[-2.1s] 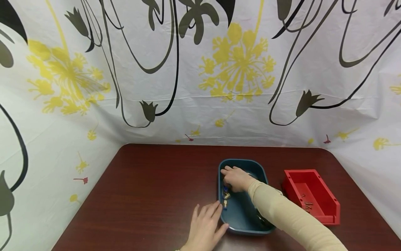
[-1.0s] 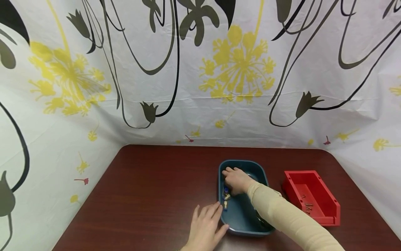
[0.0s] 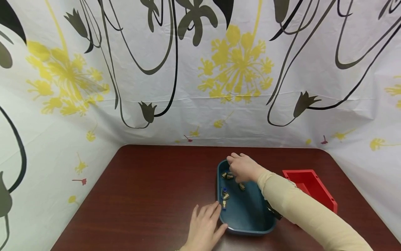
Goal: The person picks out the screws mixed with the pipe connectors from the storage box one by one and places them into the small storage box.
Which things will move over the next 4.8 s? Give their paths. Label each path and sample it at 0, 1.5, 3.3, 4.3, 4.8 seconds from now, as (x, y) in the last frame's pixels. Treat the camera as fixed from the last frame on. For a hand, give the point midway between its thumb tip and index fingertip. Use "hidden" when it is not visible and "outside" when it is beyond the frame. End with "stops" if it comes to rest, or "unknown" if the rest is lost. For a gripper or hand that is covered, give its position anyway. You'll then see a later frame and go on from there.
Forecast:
right hand: (241, 177) (276, 170) (309, 189) (305, 196) (303, 201)

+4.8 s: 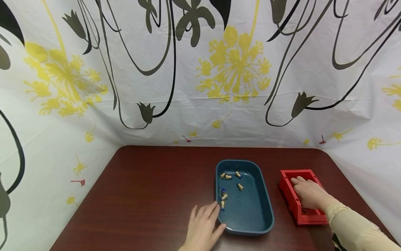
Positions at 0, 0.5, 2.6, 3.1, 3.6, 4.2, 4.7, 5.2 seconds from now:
right hand: (301, 201) (299, 203) (258, 172) (240, 176) (229, 185) (226, 189) (226, 192) (227, 193)

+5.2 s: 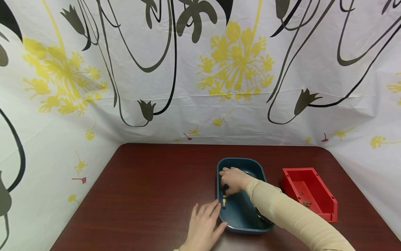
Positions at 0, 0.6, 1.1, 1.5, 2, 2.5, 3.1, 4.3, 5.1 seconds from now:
right hand: (229, 191) (232, 192) (233, 192) (234, 193) (234, 187) (238, 180) (246, 176) (279, 173) (300, 173)

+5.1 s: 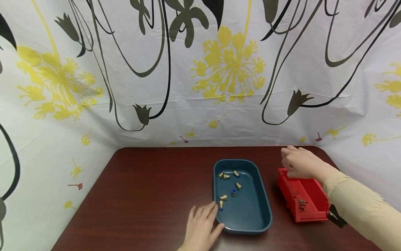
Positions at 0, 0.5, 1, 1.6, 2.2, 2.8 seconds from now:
right hand: (294, 172) (302, 179) (304, 186) (302, 193) (298, 197) unknown

